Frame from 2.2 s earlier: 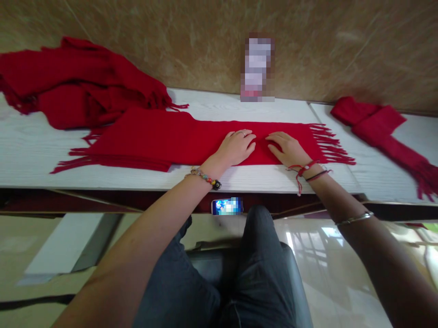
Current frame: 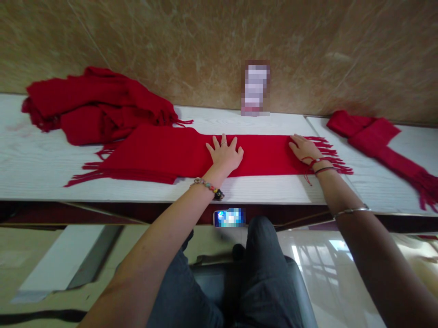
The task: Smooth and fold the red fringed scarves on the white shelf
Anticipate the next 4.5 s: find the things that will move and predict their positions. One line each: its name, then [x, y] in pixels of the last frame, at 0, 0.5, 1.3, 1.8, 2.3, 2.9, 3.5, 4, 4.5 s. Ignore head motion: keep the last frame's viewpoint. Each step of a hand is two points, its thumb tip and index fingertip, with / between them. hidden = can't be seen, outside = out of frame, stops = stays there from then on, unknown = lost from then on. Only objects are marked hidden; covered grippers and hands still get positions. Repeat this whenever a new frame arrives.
left hand: [240, 147]/[234, 137] [240, 147]/[234, 138] [240, 147]/[235, 138] [240, 147]/[234, 138] [240, 146]/[234, 137] [228, 139]/[220, 131] [179, 132]/[165, 128] [157, 133]/[138, 128] unknown
right hand: [287, 142]/[285, 135] [273, 150]/[270, 141] [283, 150]/[279, 141] [263, 150]/[261, 139] [255, 152]/[249, 140] [257, 150]/[254, 138] [231, 160]/[228, 149] [177, 159]/[172, 139] [182, 164]/[181, 143]

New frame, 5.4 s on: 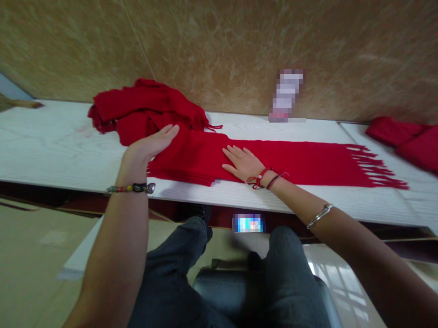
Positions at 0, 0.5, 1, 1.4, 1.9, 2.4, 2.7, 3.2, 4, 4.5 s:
red fringed scarf: [228, 160] [227, 160] [227, 160] [223, 162] [212, 163] stops

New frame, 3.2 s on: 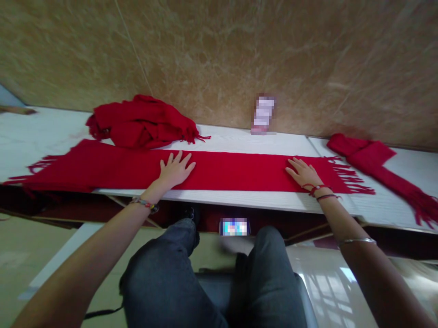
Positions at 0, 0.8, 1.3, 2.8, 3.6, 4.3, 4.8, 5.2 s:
left hand: [194, 162]/[190, 154] [193, 162]/[190, 154] [193, 162]/[190, 154] [193, 162]/[190, 154] [213, 159]/[212, 150] unknown
right hand: [285, 168]/[285, 160] [290, 166]/[290, 161] [287, 167]/[288, 157] [295, 167]/[290, 162] [279, 162]/[277, 153] [267, 167]/[265, 158] [270, 165]/[267, 159] [272, 165]/[268, 160]

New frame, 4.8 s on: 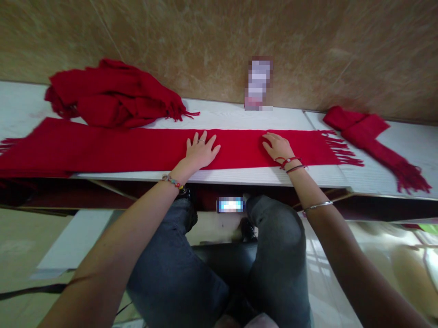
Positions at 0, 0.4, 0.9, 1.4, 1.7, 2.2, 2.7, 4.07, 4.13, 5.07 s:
left hand: [219, 146]/[214, 136] [220, 146]/[215, 137] [210, 141]/[201, 131] [216, 145]/[210, 137] unknown
right hand: [263, 144]/[260, 138] [265, 143]/[262, 138] [281, 146]/[282, 136] [275, 149]/[273, 142] [275, 148]/[273, 142] [274, 149]/[271, 140] [261, 150]/[258, 141] [274, 146]/[273, 136] [268, 149]/[267, 140] unknown

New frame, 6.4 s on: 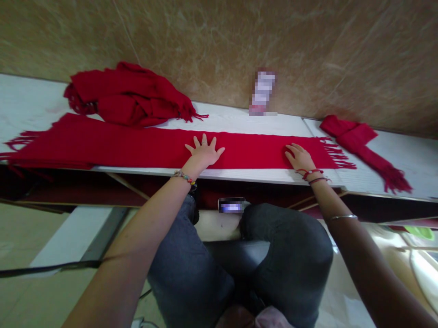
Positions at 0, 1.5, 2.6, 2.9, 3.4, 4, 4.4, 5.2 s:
right hand: [286, 152]/[283, 146] [286, 152]/[284, 146] [286, 152]/[284, 146] [292, 148]/[293, 141] [281, 156]/[277, 147] [292, 154]/[289, 149] stops

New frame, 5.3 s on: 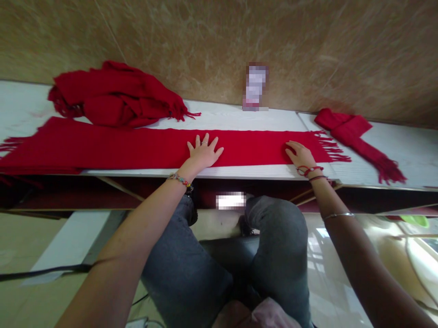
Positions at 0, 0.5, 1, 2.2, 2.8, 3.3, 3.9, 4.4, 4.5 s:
right hand: [286, 150]/[282, 144] [286, 150]/[282, 144] [286, 150]/[282, 145] [286, 150]/[282, 145] [286, 150]/[282, 145] [251, 148]/[248, 137] [245, 147]/[242, 135] [280, 142]/[279, 135] [270, 142]/[269, 134]

